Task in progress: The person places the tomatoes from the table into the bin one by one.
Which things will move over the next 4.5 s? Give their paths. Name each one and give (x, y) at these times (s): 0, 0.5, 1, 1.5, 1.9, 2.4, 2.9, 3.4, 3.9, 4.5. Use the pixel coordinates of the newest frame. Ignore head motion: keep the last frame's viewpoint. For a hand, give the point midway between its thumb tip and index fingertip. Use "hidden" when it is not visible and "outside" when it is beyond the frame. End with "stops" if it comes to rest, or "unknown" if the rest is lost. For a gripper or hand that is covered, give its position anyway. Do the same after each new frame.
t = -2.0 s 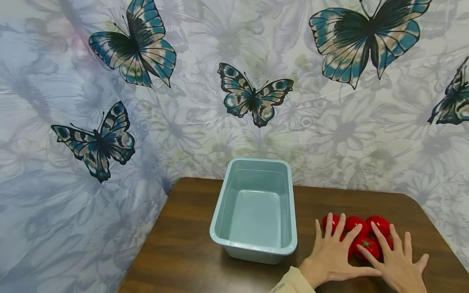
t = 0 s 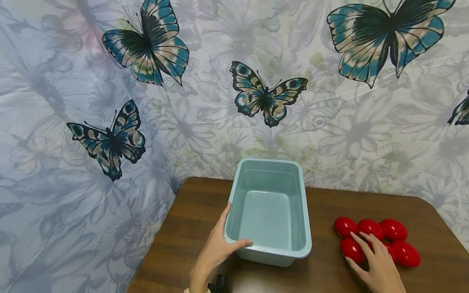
red tomato: (352, 250) (351, 249) (351, 249) (351, 220) (303, 178) (286, 177) (286, 182) (281, 195) (285, 207) (285, 207)
right hand: (351, 249) (347, 254) (341, 247) (347, 219) (301, 178) (283, 176) (284, 182) (285, 185) (288, 185) (347, 196)

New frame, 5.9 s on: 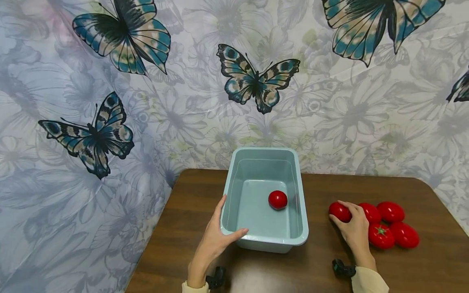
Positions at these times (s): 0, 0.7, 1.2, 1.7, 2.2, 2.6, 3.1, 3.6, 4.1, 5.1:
red tomato: (340, 212) (339, 213) (347, 179) (286, 164) (275, 169) (273, 172) (267, 183) (265, 228) stops
right hand: (337, 211) (337, 209) (347, 175) (288, 161) (278, 165) (276, 170) (277, 170) (282, 169) (311, 169) (384, 220)

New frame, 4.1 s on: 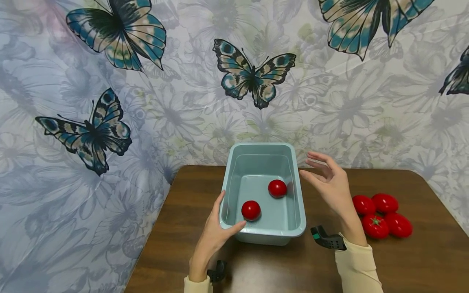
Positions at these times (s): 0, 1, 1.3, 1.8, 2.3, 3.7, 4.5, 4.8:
red tomato: (375, 226) (375, 226) (376, 223) (375, 223) (378, 208) (282, 159) (283, 162) (249, 201)
right hand: (307, 163) (379, 211) (371, 219) (370, 221) (373, 203) (276, 157) (276, 160) (281, 159)

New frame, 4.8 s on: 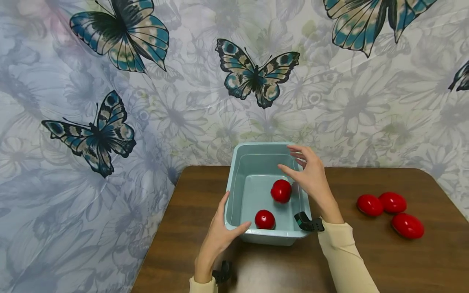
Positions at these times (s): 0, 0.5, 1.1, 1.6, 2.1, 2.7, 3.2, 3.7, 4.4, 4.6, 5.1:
red tomato: (370, 205) (370, 205) (370, 205) (370, 205) (368, 205) (369, 206) (379, 191) (312, 159) (283, 157) (283, 160) (286, 220)
right hand: (285, 159) (288, 161) (346, 164) (380, 181) (367, 203) (368, 203) (379, 186) (311, 156) (279, 156) stops

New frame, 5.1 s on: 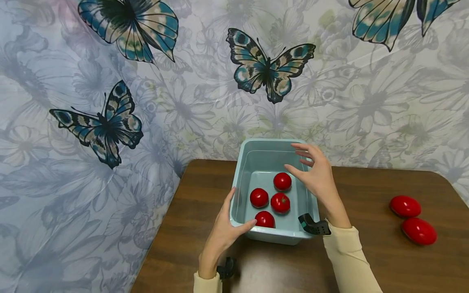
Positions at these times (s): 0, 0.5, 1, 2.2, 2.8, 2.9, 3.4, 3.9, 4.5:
red tomato: (419, 231) (419, 231) (419, 231) (421, 228) (422, 229) (423, 229) (440, 196) (339, 166) (296, 161)
right hand: (290, 157) (290, 160) (345, 167) (420, 223) (421, 225) (423, 224) (439, 185) (336, 162) (288, 159)

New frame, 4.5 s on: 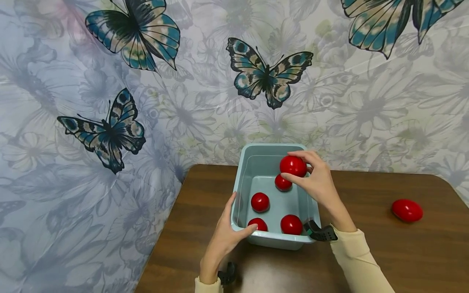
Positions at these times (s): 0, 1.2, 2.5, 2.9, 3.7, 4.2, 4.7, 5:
red tomato: (293, 167) (261, 177) stops
red tomato: (407, 210) (407, 210) (407, 210) (406, 208) (412, 194) (396, 155) (299, 160) (290, 165)
right hand: (287, 164) (293, 168) (419, 183) (409, 203) (416, 189) (395, 148) (296, 158) (285, 162)

